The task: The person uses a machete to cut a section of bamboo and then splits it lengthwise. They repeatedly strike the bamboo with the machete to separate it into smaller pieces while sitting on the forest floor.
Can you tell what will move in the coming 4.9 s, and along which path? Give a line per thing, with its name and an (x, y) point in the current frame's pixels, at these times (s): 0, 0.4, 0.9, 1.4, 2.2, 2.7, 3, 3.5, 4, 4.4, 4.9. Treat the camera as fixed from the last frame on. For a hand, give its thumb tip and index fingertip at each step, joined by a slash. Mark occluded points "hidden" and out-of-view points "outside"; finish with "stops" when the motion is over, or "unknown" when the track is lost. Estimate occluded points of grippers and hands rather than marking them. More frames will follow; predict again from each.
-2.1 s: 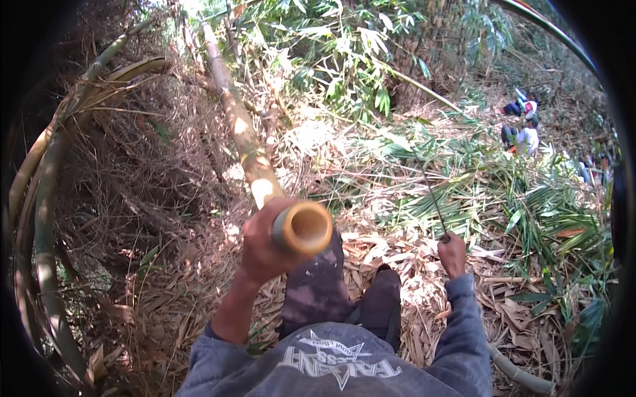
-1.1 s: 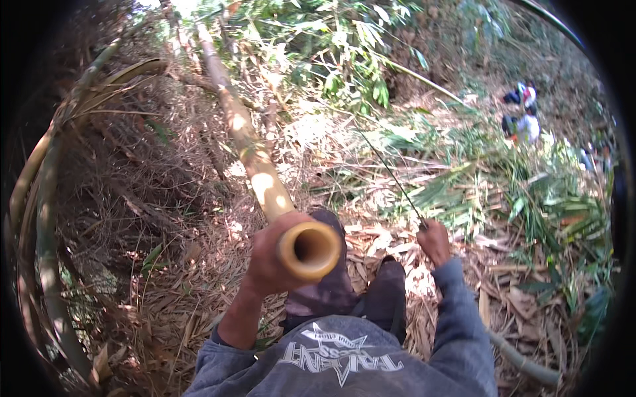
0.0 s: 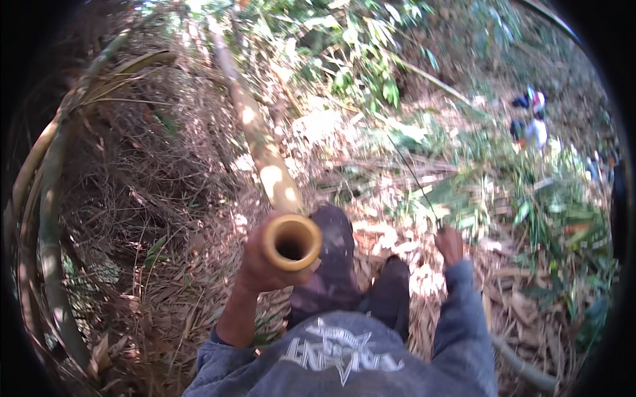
machete with wooden handle: (418, 185) (342, 186) (291, 228) (423, 212) (353, 217) (361, 213) (361, 214) (359, 211) (355, 211) (395, 234) (396, 246)
short green bamboo tube: (288, 244) (303, 232) (310, 241) (299, 232) (300, 187) (312, 188) (292, 190) (290, 207) (295, 204) (250, 178) (237, 174)
left hand: (314, 264)/(299, 222) (325, 244)/(318, 209) (323, 258)/(316, 227) (317, 252)/(311, 217) (268, 144)/(258, 125) (265, 138)/(270, 123) (233, 125)/(237, 134) (217, 162)/(235, 163) (288, 200)/(304, 192) (222, 175)/(245, 163) (214, 175)/(232, 161)
right hand: (436, 231)/(439, 228) (402, 240)/(402, 234) (379, 249)/(381, 239) (426, 250)/(426, 249) (344, 251)/(337, 249) (358, 241)/(346, 244) (364, 234)/(349, 245) (369, 231)/(352, 244) (366, 228)/(346, 246) (389, 255)/(380, 257) (389, 268)/(381, 268)

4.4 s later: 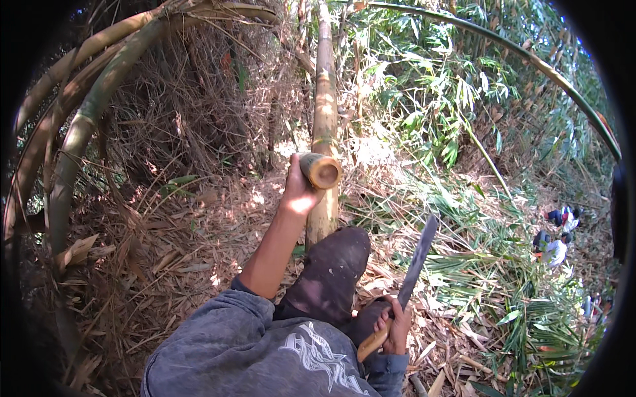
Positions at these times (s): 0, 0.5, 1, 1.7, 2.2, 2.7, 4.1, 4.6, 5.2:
machete with wooden handle: (409, 283) (404, 294) (394, 290) (393, 292) (397, 295) (394, 293) (395, 293) (398, 283) (397, 226)
short green bamboo tube: (316, 169) (306, 158) (304, 133) (321, 139) (323, 146) (319, 156) (330, 188) (266, 193) (254, 193)
left hand: (293, 152)/(318, 154) (286, 148)/(307, 145) (328, 154)/(311, 140) (331, 166)/(314, 154) (339, 163)/(327, 146) (301, 136)/(333, 145) (334, 161)/(338, 170) (230, 160)/(265, 165) (211, 181)/(240, 174)
right hand: (396, 298)/(386, 296) (389, 310)/(380, 306) (379, 307)/(372, 304) (378, 307)/(371, 305) (379, 311)/(373, 308) (377, 310)/(370, 308) (381, 307)/(375, 306) (386, 293)/(379, 294) (389, 260)/(393, 267)

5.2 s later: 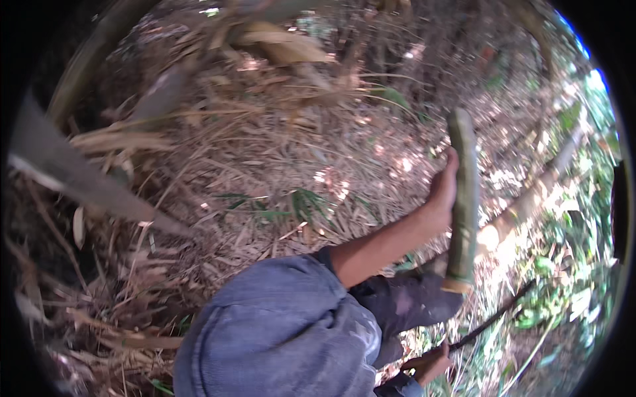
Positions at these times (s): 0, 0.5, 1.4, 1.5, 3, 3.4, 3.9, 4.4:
machete with wooden handle: (477, 331) (467, 340) (475, 315) (475, 315) (473, 313) (475, 317) (477, 308) (472, 317)
short green bamboo tube: (464, 200) (493, 208) (512, 233) (512, 234) (494, 214) (499, 225) (498, 221) (496, 220)
left hand: (449, 148)/(471, 173) (502, 191)/(502, 188) (509, 237)/(518, 198) (509, 240)/(518, 200) (502, 200)/(498, 170) (506, 212)/(509, 181) (502, 207)/(513, 181) (499, 207)/(502, 178)
right hand: (445, 341)/(439, 347) (424, 348)/(423, 348) (430, 333)/(428, 334) (430, 334)/(427, 334) (416, 340)/(416, 337) stops

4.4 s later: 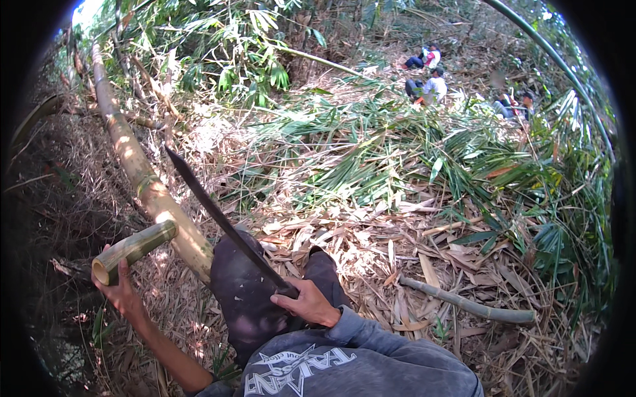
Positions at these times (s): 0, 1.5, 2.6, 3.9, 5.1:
machete with wooden handle: (234, 235) (205, 210) (160, 223) (178, 217) (199, 255)
short green bamboo tube: (134, 248) (144, 239) (166, 228) (141, 227) (140, 215)
left hand: (119, 259)/(99, 254) (165, 238)/(137, 225) (183, 233)/(153, 220) (160, 228)/(135, 218) (136, 205)/(121, 203)
right hand: (272, 298)/(272, 293) (259, 292)/(261, 280) (227, 285)/(234, 272) (238, 290)/(245, 278) (235, 312)/(250, 297)

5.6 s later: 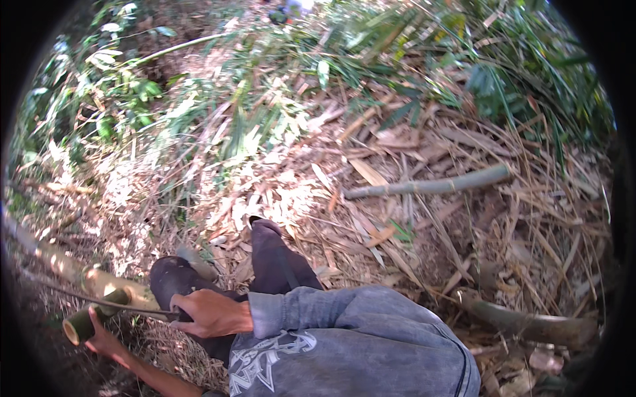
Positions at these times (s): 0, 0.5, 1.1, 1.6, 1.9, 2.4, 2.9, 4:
machete with wooden handle: (109, 304) (103, 323) (113, 298) (125, 251) (129, 246) (121, 257) (101, 264) (69, 310)
short green bamboo tube: (95, 315) (103, 329) (112, 315) (121, 302) (121, 297) (121, 288) (95, 312) (92, 308)
left hand: (90, 310)/(86, 319) (97, 322)/(97, 331) (91, 286)/(90, 296) (100, 246)/(91, 253) (102, 243)/(94, 250) (100, 255)/(97, 262) (90, 301)/(93, 310) (102, 302)/(88, 313)
right hand: (177, 328)/(179, 306) (167, 335)/(165, 317) (176, 323)/(179, 302) (179, 302)/(194, 283) (185, 302)/(199, 282) (183, 310)/(195, 290) (183, 318)/(190, 299) (130, 327)/(119, 312)

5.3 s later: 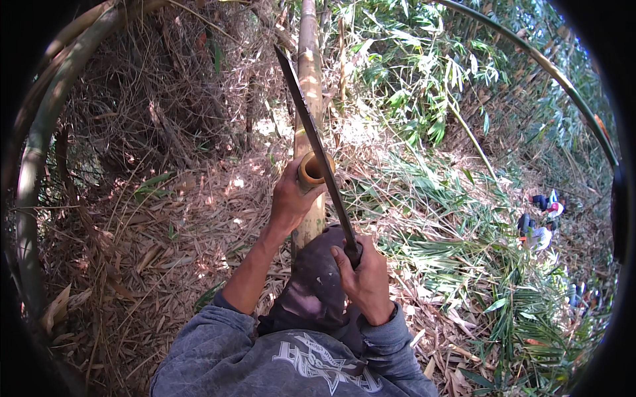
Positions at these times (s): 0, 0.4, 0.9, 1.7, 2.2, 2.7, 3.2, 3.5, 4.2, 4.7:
machete with wooden handle: (321, 159) (322, 158) (322, 160) (315, 158) (299, 161) (302, 159) (375, 228) (359, 187) (348, 145) (348, 143)
short green bamboo tube: (313, 173) (313, 172) (312, 171) (308, 170) (296, 172) (277, 168) (282, 176) (289, 176) (285, 179) (296, 193)
left hand: (323, 188)/(306, 160) (319, 193)/(305, 166) (314, 193)/(311, 158) (312, 193)/(310, 156) (301, 192)/(299, 164) (297, 186)/(286, 166) (260, 176)/(262, 161) (261, 181)/(266, 168) (260, 186)/(263, 172) (265, 203)/(264, 198)
right hand: (334, 251)/(350, 240) (336, 252)/(351, 244) (334, 248)/(348, 240) (326, 248)/(340, 241) (310, 251)/(325, 239) (313, 264)/(322, 254) (364, 285)/(365, 286) (349, 235)/(351, 237) (339, 168)/(343, 170) (339, 168)/(343, 167)

